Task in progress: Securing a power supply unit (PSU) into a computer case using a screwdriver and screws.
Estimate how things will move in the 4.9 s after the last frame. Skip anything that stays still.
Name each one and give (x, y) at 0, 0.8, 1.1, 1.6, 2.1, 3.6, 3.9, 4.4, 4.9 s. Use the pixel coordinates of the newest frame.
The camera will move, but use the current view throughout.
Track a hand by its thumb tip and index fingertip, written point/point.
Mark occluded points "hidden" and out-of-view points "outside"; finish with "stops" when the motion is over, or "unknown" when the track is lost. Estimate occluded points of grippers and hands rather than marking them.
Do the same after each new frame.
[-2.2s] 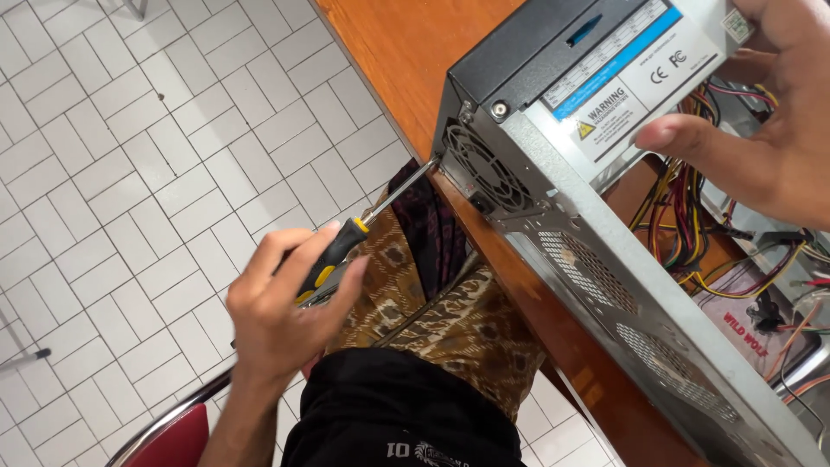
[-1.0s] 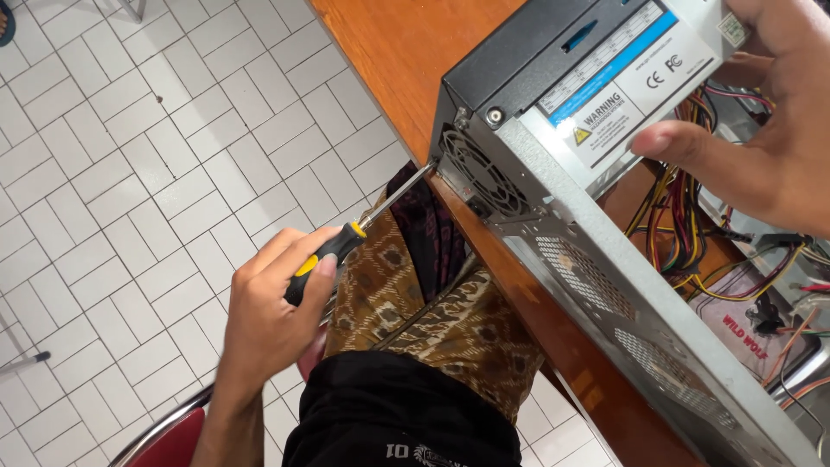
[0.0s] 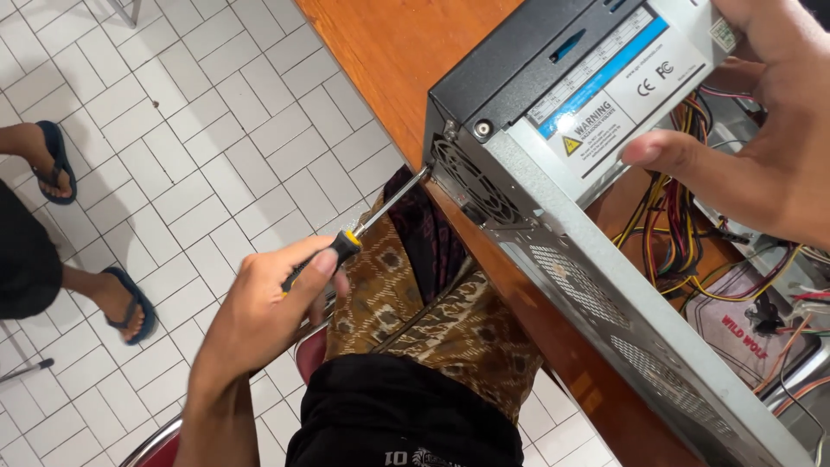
black and yellow screwdriver: (346, 244) (346, 239) (347, 240) (308, 261) (317, 251) (323, 271) (322, 285) (323, 265) (316, 264)
left hand: (331, 252)/(340, 293) (349, 257)/(332, 252) (348, 255)/(332, 247) (302, 298)/(310, 299) (312, 285)/(321, 283) (298, 305)/(281, 256) (303, 305)/(281, 320) (308, 305)/(287, 269) (316, 290)/(286, 263)
right hand: (630, 141)/(658, 26) (632, 136)/outside (625, 131)/(671, 4) (613, 142)/outside (613, 134)/(672, 2) (610, 135)/outside (603, 136)/outside (615, 132)/outside (611, 131)/outside

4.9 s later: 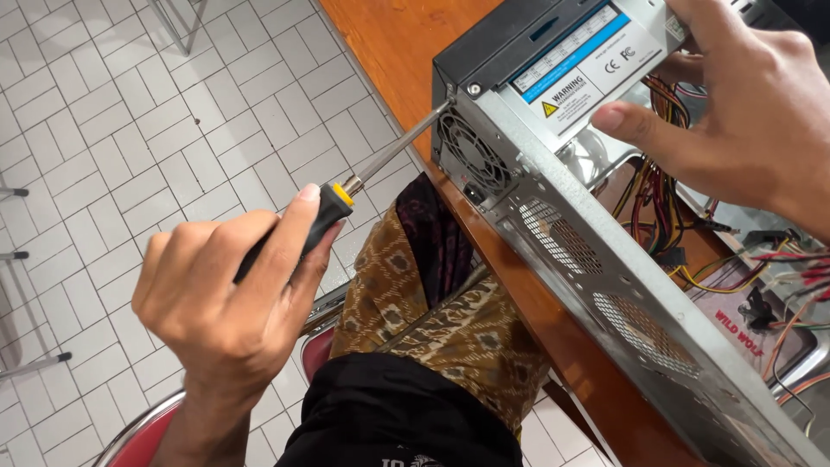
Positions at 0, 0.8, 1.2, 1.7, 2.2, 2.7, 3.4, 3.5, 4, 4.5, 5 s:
black and yellow screwdriver: (336, 198) (340, 202) (340, 210) (338, 212) (387, 288) (389, 281) (388, 287) (388, 287) (394, 281) (395, 283) (382, 274)
left hand: (334, 219)/(312, 195) (336, 217)/(304, 211) (340, 240)/(298, 209) (336, 232)/(304, 221) (375, 321)/(358, 295) (374, 312)/(360, 289) (377, 305)/(353, 298) (377, 307)/(353, 296) (367, 300)/(372, 291) (388, 313)/(363, 267) (378, 289)/(352, 262)
right hand: (589, 113)/outside (594, 117)/outside (613, 146)/outside (610, 143)/(675, 7) (612, 146)/(676, 9) (614, 139)/(678, 53) (619, 136)/(673, 58) (620, 138)/(670, 56) (617, 141)/(669, 66) (613, 140)/(671, 75) (613, 139)/(677, 91)

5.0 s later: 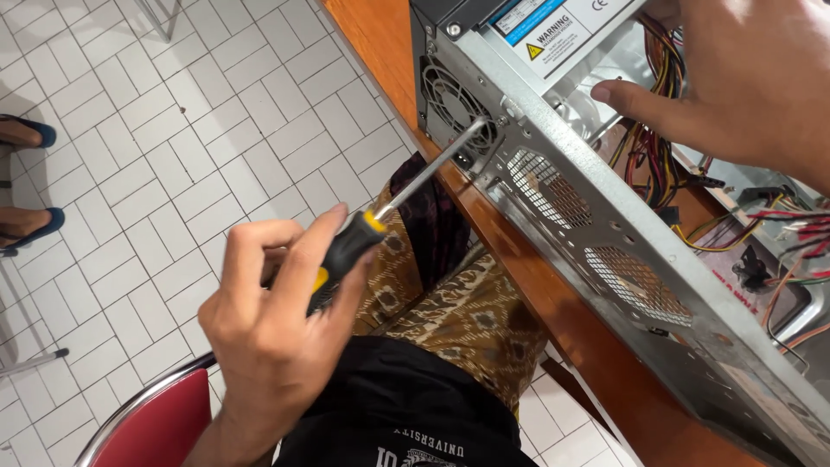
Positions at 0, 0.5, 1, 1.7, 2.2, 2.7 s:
black and yellow screwdriver: (370, 226) (404, 252) stops
left hand: (367, 242)/(337, 213) (397, 261)/(391, 285) (391, 254)/(390, 287) (390, 240)/(407, 284) (401, 255)/(402, 293) (405, 262)/(397, 269)
right hand: (607, 88)/(673, 33) (613, 92)/(659, 15) (608, 98)/(703, 58) (598, 107)/(655, 8) (617, 113)/outside (618, 114)/(673, 8)

